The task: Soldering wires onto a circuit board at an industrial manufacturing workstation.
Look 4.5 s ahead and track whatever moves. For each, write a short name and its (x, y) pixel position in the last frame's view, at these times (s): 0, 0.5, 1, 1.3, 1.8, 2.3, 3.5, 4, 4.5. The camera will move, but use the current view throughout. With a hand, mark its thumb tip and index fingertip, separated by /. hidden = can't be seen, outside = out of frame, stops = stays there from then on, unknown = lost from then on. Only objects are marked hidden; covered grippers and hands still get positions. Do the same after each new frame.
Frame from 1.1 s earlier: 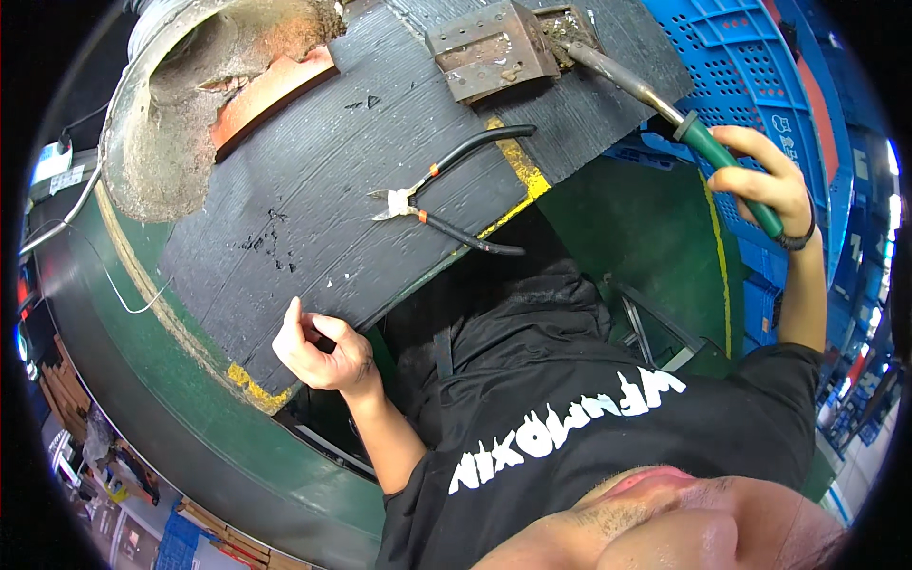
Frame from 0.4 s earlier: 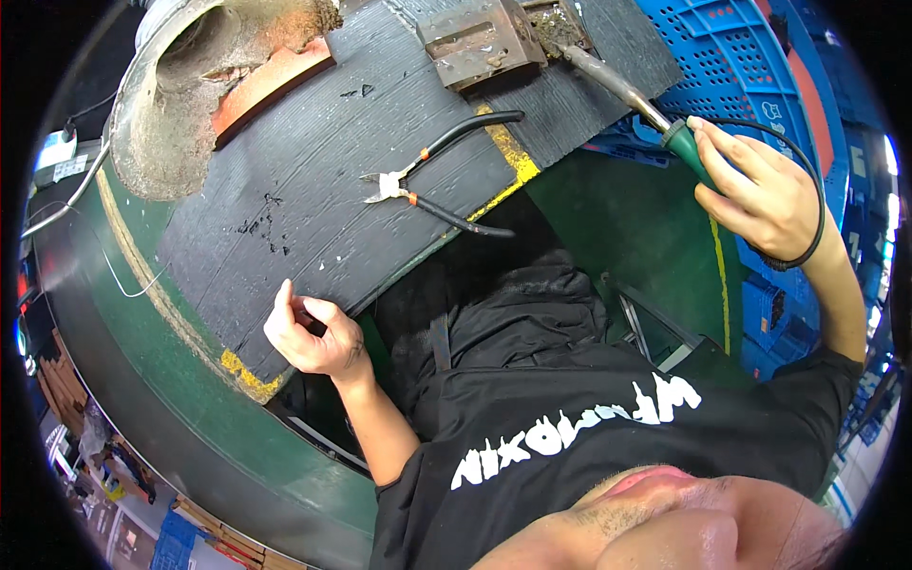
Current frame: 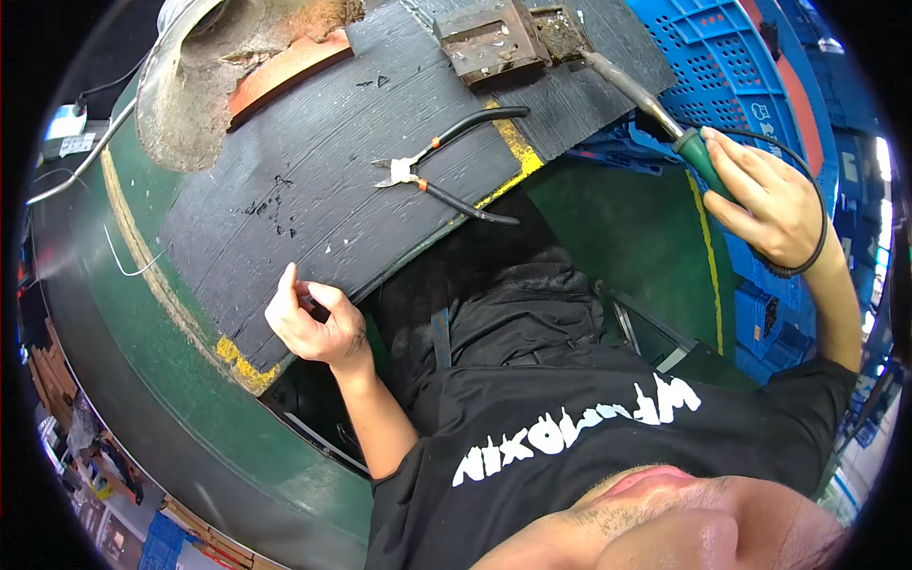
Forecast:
green-handled soldering iron: (680, 135) (729, 127) (666, 77) (639, 47) (660, 68) (632, 56) (503, 44) (515, 56) (515, 56)
left hand: (306, 286)/(289, 265) (311, 283)/(281, 264) (273, 414)/(353, 276) (282, 433)/(348, 309) (289, 373)/(306, 319) (242, 307)/(286, 250) (249, 474)/(273, 418) (406, 456)/(464, 386) (570, 5)/(628, 47)
right hand: (735, 213)/(730, 191) (776, 193)/(766, 162) (731, 117)/(706, 96) (714, 82)/(686, 63) (728, 91)/(694, 71) (710, 56)/(675, 52) (566, 38)/(539, 41) (566, 62)/(539, 75) (692, 295)/(674, 287)

